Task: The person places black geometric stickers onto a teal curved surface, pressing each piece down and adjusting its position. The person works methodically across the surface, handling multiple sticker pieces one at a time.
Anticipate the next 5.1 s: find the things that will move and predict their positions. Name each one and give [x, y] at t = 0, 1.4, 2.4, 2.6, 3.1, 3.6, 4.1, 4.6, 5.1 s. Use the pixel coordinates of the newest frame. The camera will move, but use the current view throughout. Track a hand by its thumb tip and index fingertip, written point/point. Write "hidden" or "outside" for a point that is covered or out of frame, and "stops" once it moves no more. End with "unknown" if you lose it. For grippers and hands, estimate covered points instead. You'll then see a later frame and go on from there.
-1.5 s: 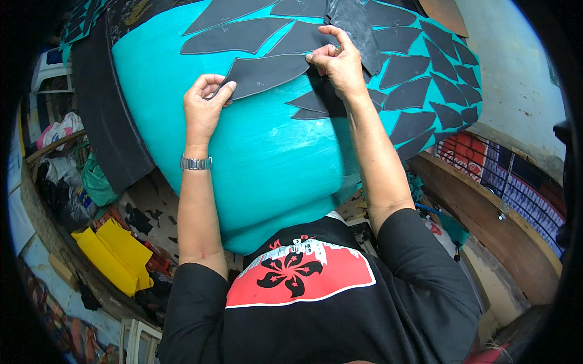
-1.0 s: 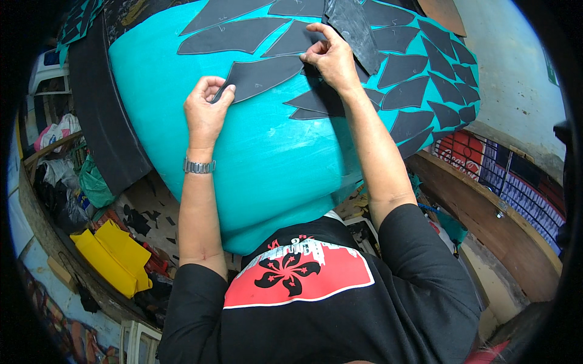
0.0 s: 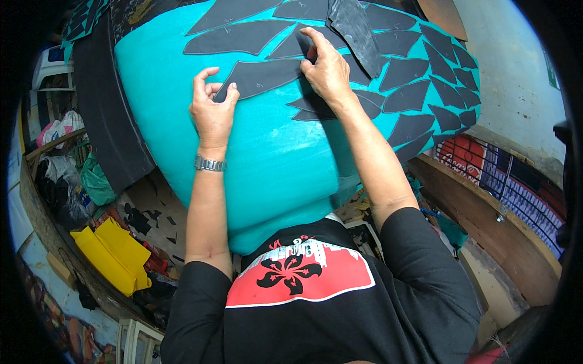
black sticker marked 22: hidden hidden hidden hidden [394, 44] [225, 103] [210, 119] [174, 147] [96, 193]
black curved sticker: hidden hidden hidden hidden hidden [252, 111] [252, 111] [229, 102] [240, 95]
black tapered sticker: [319, 103] [319, 103] [319, 103] [319, 103] [319, 103] [328, 101] [382, 56] [389, 67] [389, 67]
stack of black stickers: [355, 33] [355, 33] [353, 21] [355, 24] [363, 52] stops
left hand: [233, 84]/[218, 70] [245, 104]/[235, 76] [327, 96]/[322, 72] [366, 90]/[367, 74] [385, 86]/[380, 76] [236, 123]/[231, 103] [211, 135]/[219, 129] [166, 174]/[162, 141] [116, 183]/[106, 169]
right hand: [304, 62]/[304, 30] [247, 112]/[263, 68] [356, 59]/[361, 43] [367, 49]/[368, 47] [416, 62]/[414, 55] [350, 115]/[356, 92] [392, 60]/[405, 47] [245, 123]/[254, 83] [254, 107]/[260, 103]

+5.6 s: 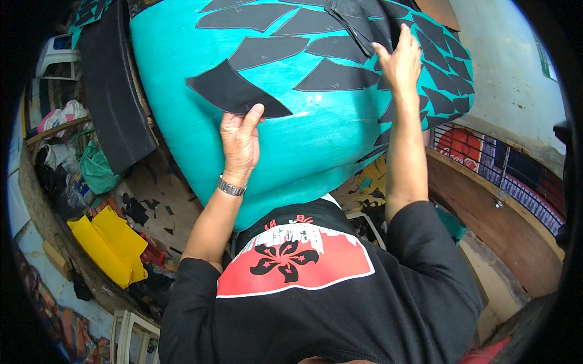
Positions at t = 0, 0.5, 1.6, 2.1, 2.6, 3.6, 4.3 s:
black sticker marked 22: [232, 91] [256, 87] [270, 84] [277, 75] [275, 76] [277, 76] [264, 81]
left hand: [257, 108]/[246, 91] [245, 98]/[242, 94] [257, 87]/[250, 90] [268, 74]/[255, 78] [267, 77]/[255, 81] [267, 76]/[252, 78] [236, 86]/[227, 92]
right hand: [365, 39]/[392, 25] [294, 95]/[292, 87] [295, 66]/[299, 65] [304, 62]/[314, 61] [301, 64]/[312, 63] [305, 63]/[318, 54] [271, 115]/[285, 72]

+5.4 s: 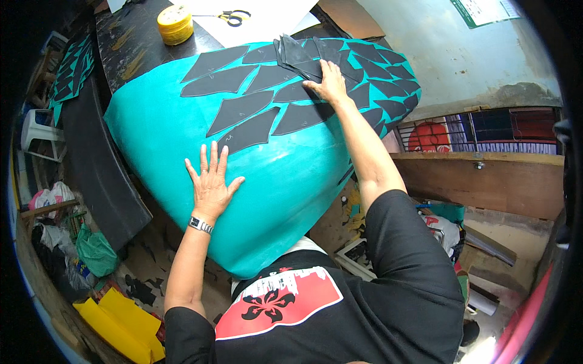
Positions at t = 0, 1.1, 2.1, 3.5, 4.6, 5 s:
stack of black stickers: [299, 57] [232, 81] [277, 89] [271, 103] [259, 91] [286, 83]
scuffed long black sticker: hidden hidden [285, 59] [293, 68] stops
right hand: [304, 85]/[321, 61] [270, 82]/[272, 67] [306, 79]/[315, 61] [296, 104]/[293, 97] [267, 114]/[268, 94] [289, 91]/[293, 77]

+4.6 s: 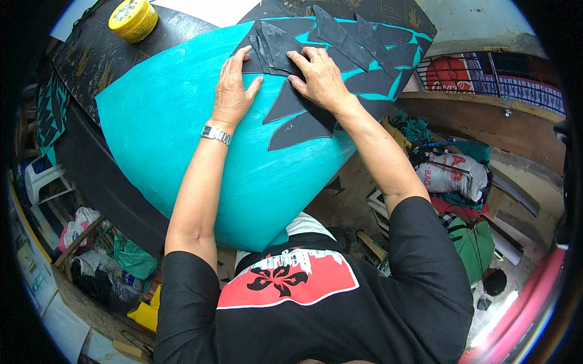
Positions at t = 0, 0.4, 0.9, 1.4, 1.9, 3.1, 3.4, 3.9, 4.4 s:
stack of black stickers: [281, 53] [313, 40] [315, 65] [328, 70] [328, 75] [358, 82] stops
black arched sticker: hidden hidden hidden hidden hidden [342, 36] [332, 29] [322, 83] [300, 125]
left hand: [262, 80]/[251, 50] [256, 74]/[252, 52] [291, 72]/[295, 61] [317, 89]/[316, 63] [313, 81]/[314, 62] [319, 85]/[320, 63] [319, 77]/[313, 54] [283, 77]/[303, 68] [270, 104]/[285, 93]
right hand: [294, 77]/[292, 54] [318, 47]/[317, 31] [310, 65]/[318, 46] [336, 50]/[337, 49] [330, 56]/[329, 37] [360, 27]/[350, 18] [349, 22]/[333, 13] [332, 110]/[310, 45] [314, 122]/[311, 110]

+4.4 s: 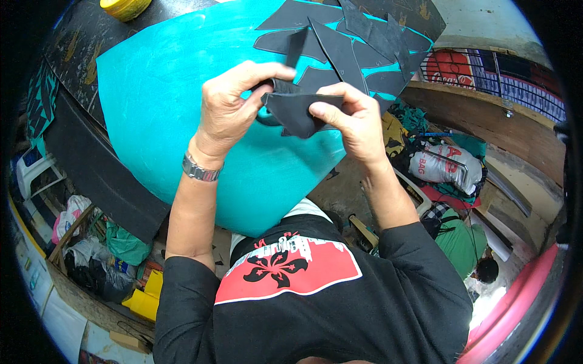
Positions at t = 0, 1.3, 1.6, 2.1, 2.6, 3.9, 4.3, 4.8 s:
teal sheet: [282, 114] [282, 114] [282, 114] [282, 114] [282, 114] [259, 131] [260, 133] [265, 128]
black arched sticker: [301, 111] [260, 30] [265, 10] [246, 26] [196, 41] [146, 69] [140, 70] [137, 73]
black fin-shaped sticker: [281, 89] [228, 107] stops
scuffed black fin-shaped sticker: [296, 50] [268, 116] stops
scuffed long black sticker: [366, 27] [366, 27] [366, 27] [366, 27] [336, 29] [286, 35] stops
left hand: [268, 87]/[286, 76] [235, 36]/[231, 30] [240, 17]/[237, 11] [213, 29]/[211, 23] [159, 54]/[160, 46] [117, 83]/[118, 77] [113, 84]/[113, 79] [112, 85]/[113, 80]
right hand: [316, 108]/[313, 95] [277, 34]/[302, 9] [296, 4]/outside [395, 42]/[419, 45] [321, 27]/[345, 16] [410, 58]/[414, 48] [409, 54]/[417, 40] [413, 49]/[422, 40]

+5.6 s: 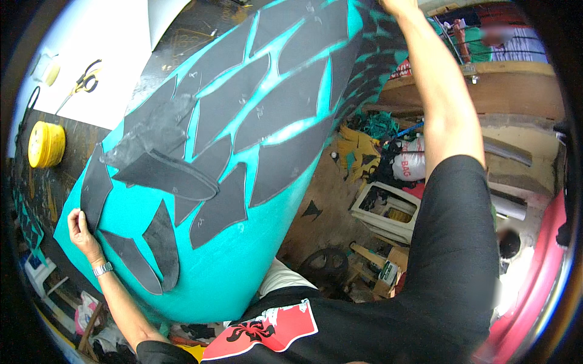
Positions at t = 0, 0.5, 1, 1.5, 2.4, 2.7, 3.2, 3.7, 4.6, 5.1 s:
teal sheet: [223, 196] [212, 186] [204, 175] stops
black arched sticker: [95, 187] [94, 182] [96, 177] [90, 174] [93, 295] [139, 336] [174, 359] [156, 334] [93, 252] [80, 212]
left hand: [80, 214]/[79, 210] [82, 214]/[82, 212] [83, 202]/[83, 199] [81, 194]/[83, 190] [96, 313]/[89, 302] [145, 339]/[137, 343] outside/[169, 363] [150, 346]/[147, 339] [70, 246]/[77, 245] [62, 219]/[69, 214]
right hand: outside [282, 6]/outside [238, 67]/[251, 41] [186, 142]/[203, 104] [201, 305]/[175, 285] [226, 350]/[207, 338] [207, 297]/[205, 275] [210, 304]/[213, 298] [293, 280]/[298, 278] [169, 147]/[173, 106]

